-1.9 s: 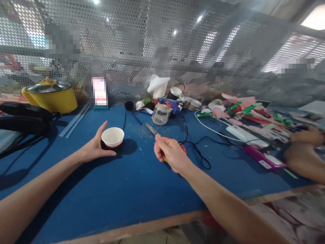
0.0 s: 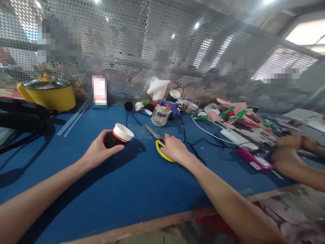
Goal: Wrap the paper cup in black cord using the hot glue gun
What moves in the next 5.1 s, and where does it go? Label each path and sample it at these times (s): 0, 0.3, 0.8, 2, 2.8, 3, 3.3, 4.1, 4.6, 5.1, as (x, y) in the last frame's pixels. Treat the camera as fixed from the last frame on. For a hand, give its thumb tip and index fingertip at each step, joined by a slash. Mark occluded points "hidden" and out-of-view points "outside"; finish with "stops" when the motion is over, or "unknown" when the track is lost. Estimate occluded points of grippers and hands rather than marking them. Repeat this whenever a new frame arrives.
black and white paper cup: (119, 136) (120, 137) (120, 138) (120, 140) (120, 140) (120, 140) (120, 140) (120, 142) stops
red and yellow scissors: (161, 140) (156, 138) (161, 131) (149, 151) (150, 153) stops
left hand: (123, 145)/(117, 133) (124, 144)/(118, 133) (117, 134)/(123, 137) (120, 139)/(121, 138) (122, 142)/(121, 139) (122, 141)/(121, 137) (122, 141)/(120, 138) (119, 137)/(123, 139) (122, 142)/(125, 140) (123, 142)/(124, 139)
right hand: (163, 147)/(164, 139) (157, 142)/(157, 134) (163, 128)/(151, 129) (139, 166)/(146, 145) (141, 159)/(147, 150) (142, 159)/(147, 150) (141, 158)/(146, 150) (142, 158)/(147, 152) (140, 164)/(147, 148) (141, 160)/(148, 151)

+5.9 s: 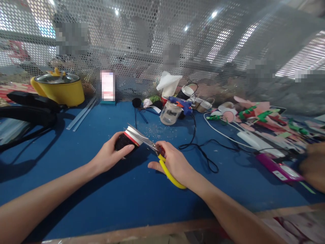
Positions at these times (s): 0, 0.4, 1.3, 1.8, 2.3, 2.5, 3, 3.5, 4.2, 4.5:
left hand: (132, 145)/(129, 135) (132, 146)/(127, 134) (131, 141)/(132, 138) (131, 141)/(129, 134) (129, 141)/(132, 136) (131, 141)/(132, 135) (127, 137)/(131, 136) (130, 140)/(132, 141) (128, 139)/(130, 138) (126, 136)/(132, 140)
right hand: (147, 165)/(155, 148) (148, 161)/(155, 152) (148, 162)/(156, 150) (149, 159)/(156, 154) (147, 165)/(155, 149) (146, 165)/(155, 151) (149, 160)/(155, 153) (146, 164)/(155, 149) (148, 160)/(156, 154) (147, 164)/(155, 151)

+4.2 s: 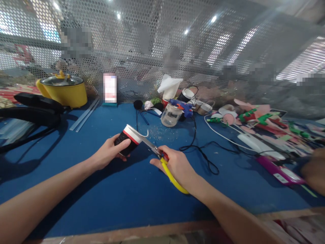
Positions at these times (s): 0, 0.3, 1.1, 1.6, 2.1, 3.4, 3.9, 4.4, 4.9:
left hand: (131, 139)/(132, 139) (128, 137)/(134, 140) (132, 143)/(133, 140) (129, 138)/(134, 141) (133, 144)/(133, 141) (134, 146)/(135, 139) (127, 136)/(135, 141) (133, 143)/(134, 144) (127, 137)/(133, 137)

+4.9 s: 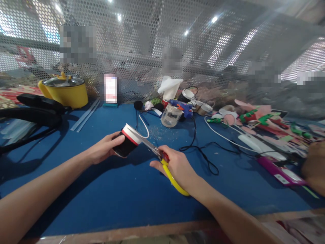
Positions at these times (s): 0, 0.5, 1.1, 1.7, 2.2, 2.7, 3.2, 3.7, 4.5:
left hand: (127, 137)/(133, 137) (131, 143)/(135, 145) (131, 143)/(131, 140) (133, 146)/(134, 145) (133, 146)/(133, 143) (129, 140)/(133, 137) (134, 147)/(135, 143) (132, 145)/(131, 134) (134, 150)/(134, 144)
right hand: (149, 163)/(157, 156) (147, 170)/(155, 154) (147, 165)/(155, 158) (146, 170)/(154, 154) (147, 166)/(154, 157) (147, 166)/(155, 158) (146, 170)/(155, 157) (147, 166)/(156, 158) (145, 171)/(155, 158)

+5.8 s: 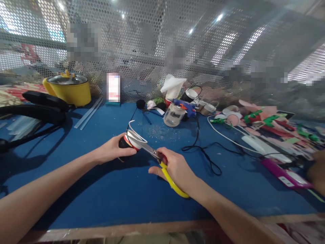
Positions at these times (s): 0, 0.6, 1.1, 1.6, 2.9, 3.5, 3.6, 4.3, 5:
black and white paper cup: (129, 143) (129, 141) (130, 139) (130, 142) (120, 127) (123, 132) (123, 132) (124, 134) (124, 129)
red and yellow scissors: (160, 161) (161, 161) (168, 146) (170, 143) stops
blue hot glue gun: (185, 106) (185, 106) (185, 106) (185, 106) (185, 106) (203, 95) (209, 83) (182, 103) (185, 104)
thin white paper cup rim: (136, 132) (136, 131) (151, 141) (151, 141) hidden hidden hidden hidden hidden
left hand: (137, 150)/(137, 141) (136, 150)/(136, 135) (133, 148)/(133, 134) (124, 147)/(136, 136) (119, 122)/(124, 121) (124, 129)/(128, 127) (124, 129)/(128, 127) (123, 128)/(129, 129) (129, 135)/(126, 123)
right hand: (147, 171)/(155, 158) (148, 168)/(157, 159) (161, 150)/(165, 141) (170, 149)/(174, 142) unknown

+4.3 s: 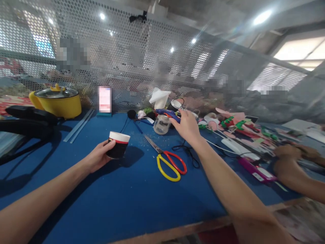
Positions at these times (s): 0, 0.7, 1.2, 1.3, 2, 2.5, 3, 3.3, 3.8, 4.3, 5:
black and white paper cup: (118, 145) (118, 140) (132, 161) (132, 161) (133, 159) (140, 172) (123, 149) (127, 153) (137, 158) (134, 165) (133, 171)
black cord: (124, 125) (124, 125) (124, 125) (124, 125) (124, 125) (138, 146) (142, 146) (142, 144) (140, 135) stops
left hand: (116, 140)/(122, 140) (123, 146)/(119, 134) (138, 172)/(133, 152) (138, 172)/(132, 152) (139, 168)/(132, 152) (144, 183)/(144, 159) (126, 146)/(123, 135) (130, 153)/(125, 137) (140, 174)/(137, 148) (132, 155)/(134, 153) (135, 154)/(137, 156)
right hand: (170, 120)/(177, 112) (148, 157)/(148, 148) (138, 164)/(144, 164) (142, 160)/(145, 166) (144, 155)/(141, 158) (150, 140)/(133, 146) (154, 140)/(145, 146) (144, 149)/(141, 149) (136, 171)/(137, 150) (133, 183)/(133, 154) (134, 187)/(135, 166)

